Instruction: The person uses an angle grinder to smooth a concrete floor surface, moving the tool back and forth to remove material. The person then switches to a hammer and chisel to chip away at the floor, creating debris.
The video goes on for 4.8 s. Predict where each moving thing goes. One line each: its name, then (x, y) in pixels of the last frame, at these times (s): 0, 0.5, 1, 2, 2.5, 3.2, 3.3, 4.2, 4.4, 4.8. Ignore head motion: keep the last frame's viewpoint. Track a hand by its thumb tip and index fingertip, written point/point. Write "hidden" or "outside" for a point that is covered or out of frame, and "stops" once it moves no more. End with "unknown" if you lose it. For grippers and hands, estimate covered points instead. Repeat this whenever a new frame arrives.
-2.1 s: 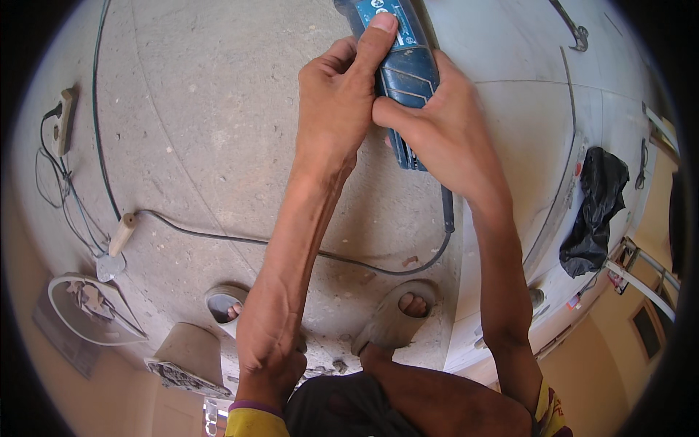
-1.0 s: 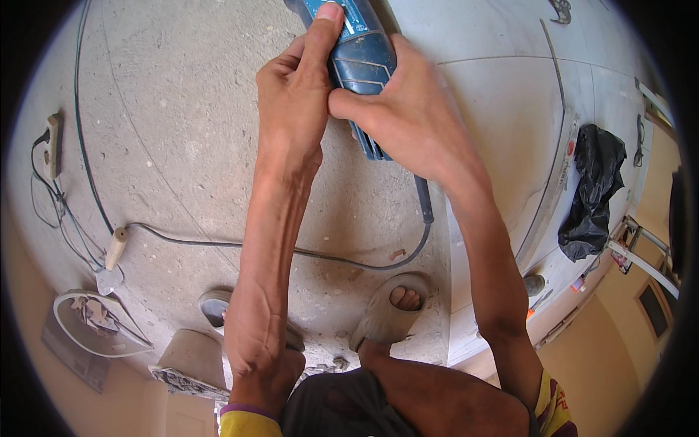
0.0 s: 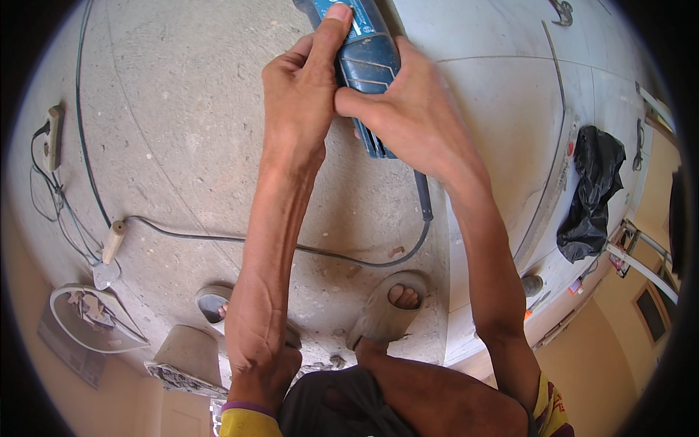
blue angle grinder: (362, 40) (364, 43) (365, 45) (370, 51) (373, 55) (373, 59) (374, 61) (377, 66) stops
left hand: (332, 13)/(356, 46) (335, 16)/(358, 48) (346, 17)/(361, 48) unknown
right hand: (334, 101)/(369, 71) (337, 105)/(368, 76) (337, 106)/(365, 80) (344, 111)/(370, 85) (347, 117)/(371, 89) (347, 123)/(373, 93) (347, 125)/(372, 95) (352, 126)/(376, 96) (354, 125)/(377, 98) (355, 131)/(378, 102)

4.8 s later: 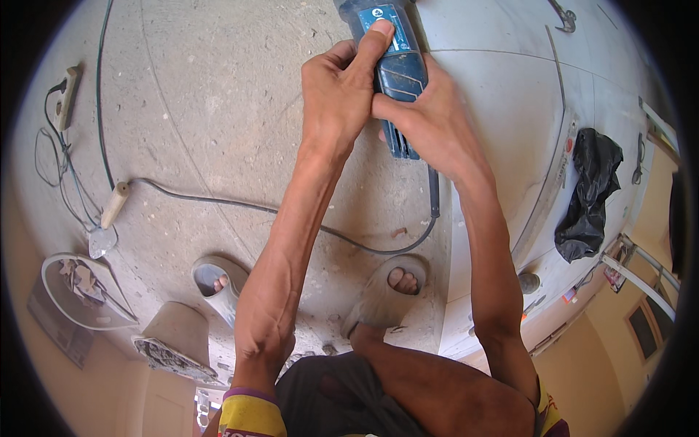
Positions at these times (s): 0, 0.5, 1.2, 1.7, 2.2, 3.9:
blue angle grinder: (396, 51) (397, 55) (399, 59) (399, 64) (400, 69) (402, 84)
left hand: (385, 26)/(388, 64) (386, 32)/(386, 68) (390, 34)/(389, 70) (390, 41)/(388, 75) (391, 45)/(389, 77) (396, 64)/(389, 98)
right hand: (369, 105)/(390, 85) (368, 109)/(390, 86) (371, 112)/(392, 91) (372, 117)/(394, 95) (372, 121)/(393, 97) (375, 138)/(398, 112)

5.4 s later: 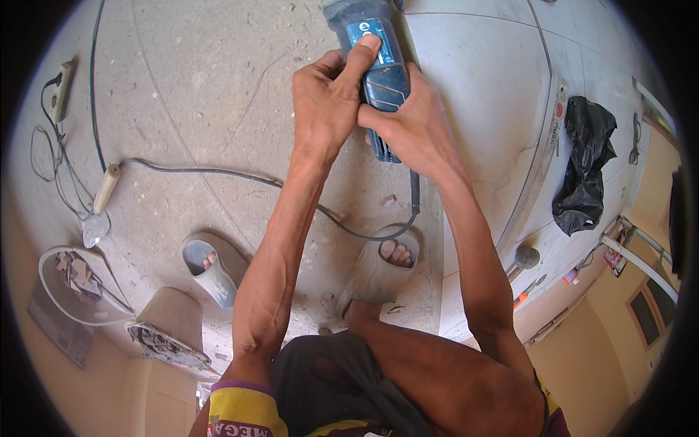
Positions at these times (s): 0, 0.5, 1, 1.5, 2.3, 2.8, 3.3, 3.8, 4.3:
blue angle grinder: (379, 61) (382, 63) (384, 65) (385, 69) (385, 74) (387, 79) (386, 89) (366, 69) (383, 76)
left hand: (373, 41)/(371, 71) (377, 43)/(374, 73) (378, 48)/(375, 76) (379, 52)/(374, 87) (381, 61)/(376, 85) (382, 66)/(376, 95) (383, 77)/(379, 106) (363, 58)/(367, 77) (378, 60)/(383, 86)
right hand: (356, 112)/(384, 87) (359, 115)/(382, 90) (360, 117)/(385, 92) (361, 122)/(386, 96) (363, 129)/(386, 102) (365, 133)/(389, 106) (365, 144)/(392, 115) (351, 135)/(383, 100) (364, 133)/(395, 104)

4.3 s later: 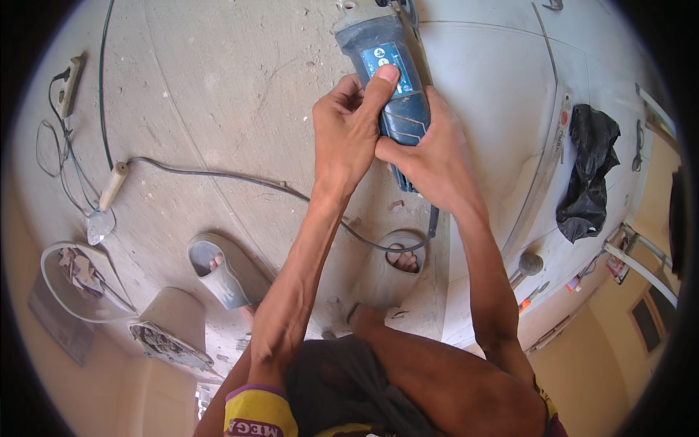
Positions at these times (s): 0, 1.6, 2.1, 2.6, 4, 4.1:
blue angle grinder: (393, 83) (408, 110) (408, 116) (407, 120) (411, 133) (410, 134)
left hand: (390, 68)/(393, 93) (402, 91)/(401, 116) (402, 100)/(399, 115) (402, 105)/(398, 118) (406, 119)/(399, 133) (405, 120)/(400, 133)
right hand: (374, 139)/(405, 110) (383, 159)/(409, 131) (382, 164)/(409, 133) (382, 168)/(409, 137) (385, 181)/(411, 150) (385, 181)/(410, 150)

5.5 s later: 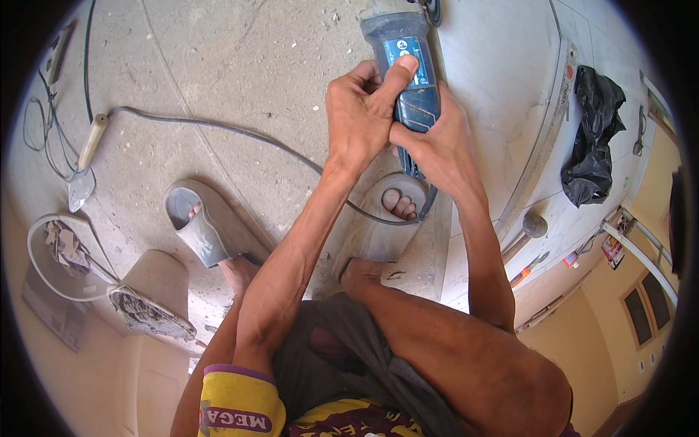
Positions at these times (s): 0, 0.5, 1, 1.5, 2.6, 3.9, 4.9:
blue angle grinder: (411, 79) (412, 83) (414, 88) (413, 93) (410, 113) outside (370, 249)
left hand: (408, 65)/(400, 83) (409, 67)/(400, 91) (412, 76)/(403, 93) (414, 80)/(404, 107) (412, 104)/(406, 120) outside/(193, 6) (384, 279)/(369, 250)
right hand: (386, 125)/(411, 97) (387, 130)/(411, 100) (389, 137)/(411, 106) (388, 142)/(411, 112) (386, 164)/(416, 132) (163, 97)/(239, 36) (370, 334)/(399, 273)

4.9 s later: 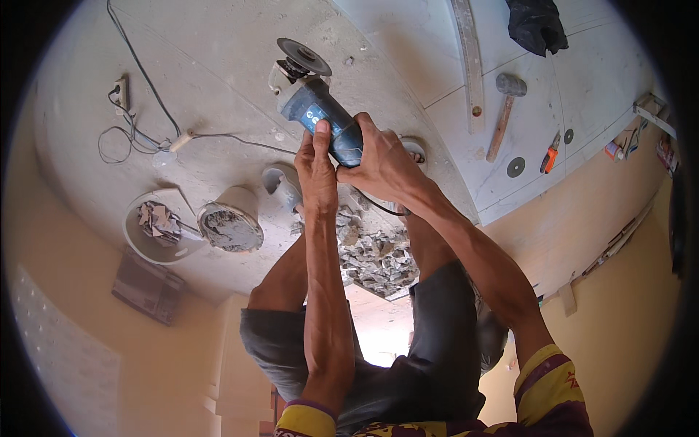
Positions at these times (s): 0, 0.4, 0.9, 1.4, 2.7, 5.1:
blue angle grinder: (321, 116) (336, 67) (343, 41) (345, 36) (352, 35) (359, 46)
left hand: (320, 124)/(332, 121) (329, 65)/(341, 66) (328, 37)/(344, 38) (329, 33)/(348, 37) (338, 30)/(353, 41) (346, 38)/(359, 48)
right hand: (340, 172)/(359, 132) (342, 106)/(360, 76) (343, 73)/(361, 49) (346, 69)/(361, 45) (349, 67)/(364, 45) (357, 76)/(372, 54)

